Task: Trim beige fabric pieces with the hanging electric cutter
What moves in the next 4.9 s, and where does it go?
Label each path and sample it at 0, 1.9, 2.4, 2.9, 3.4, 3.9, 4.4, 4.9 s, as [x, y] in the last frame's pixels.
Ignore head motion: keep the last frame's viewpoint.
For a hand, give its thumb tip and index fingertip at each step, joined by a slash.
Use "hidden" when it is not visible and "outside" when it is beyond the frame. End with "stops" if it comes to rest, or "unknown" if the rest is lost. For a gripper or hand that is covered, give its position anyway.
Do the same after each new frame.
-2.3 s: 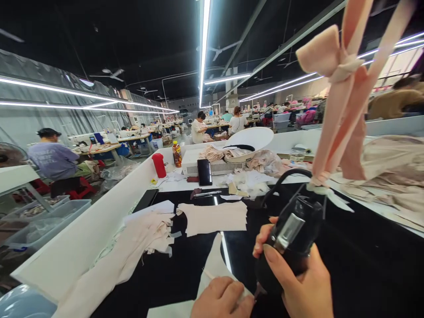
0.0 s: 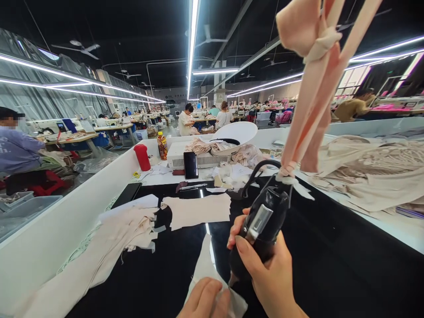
black electric cutter: [260, 226] [249, 222] [254, 228] [254, 227] [246, 221] [237, 219] stops
right hand: [233, 231]/[242, 219] [226, 225]/[236, 212] [227, 230]/[236, 221] [228, 229]/[240, 215] [222, 224]/[234, 212] [218, 221]/[229, 209] stops

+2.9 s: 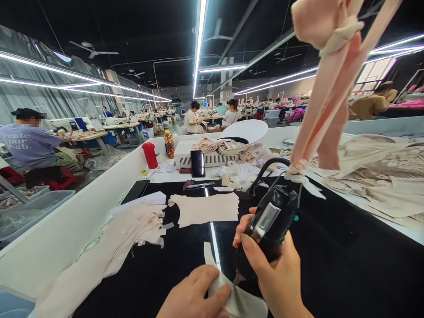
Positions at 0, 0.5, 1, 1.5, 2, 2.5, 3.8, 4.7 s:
black electric cutter: [268, 228] [258, 221] [247, 219] [250, 220] [247, 218] [236, 212] [246, 203] [319, 179]
beige fabric piece: [229, 294] [228, 294] [225, 293] [226, 294] [224, 292] [224, 289] [210, 262] [215, 284]
left hand: [230, 307]/[227, 286] [231, 308]/[227, 285] [230, 307]/[226, 286] [216, 281]/[223, 275] [213, 293]/[222, 282] [215, 293]/[222, 280] [213, 273]/[214, 257] [197, 271]/[203, 272]
right hand: [239, 229]/[251, 215] [233, 224]/[244, 212] [228, 220]/[239, 209] [228, 222]/[240, 210] [228, 220]/[241, 209] [225, 214]/[234, 205] [228, 204]/[235, 199] unknown

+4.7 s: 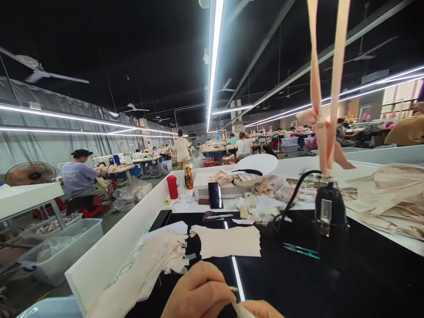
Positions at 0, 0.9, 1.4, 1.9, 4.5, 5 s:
beige fabric piece: [240, 311] [217, 258] [227, 247] [219, 243] [226, 240] [226, 240]
left hand: [222, 294]/[228, 299] [208, 236]/[207, 251] [207, 231]/[203, 236] [188, 240]/[191, 241] unknown

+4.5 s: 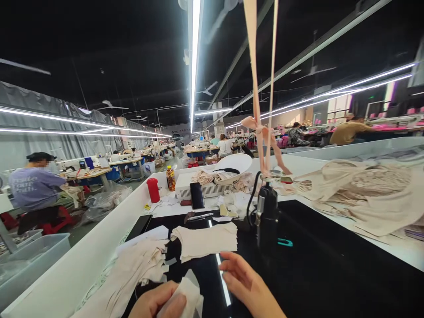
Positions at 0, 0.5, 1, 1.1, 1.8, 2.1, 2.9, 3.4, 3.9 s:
beige fabric piece: hidden hidden [213, 312] outside outside outside outside outside [209, 315]

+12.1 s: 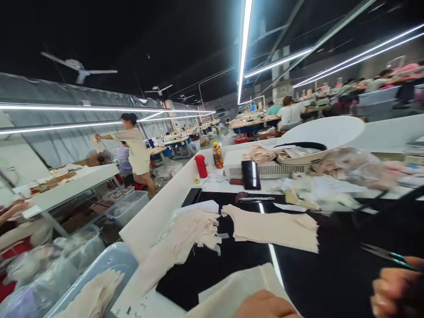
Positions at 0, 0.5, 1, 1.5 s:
beige fabric piece: hidden hidden [240, 300] [253, 294]

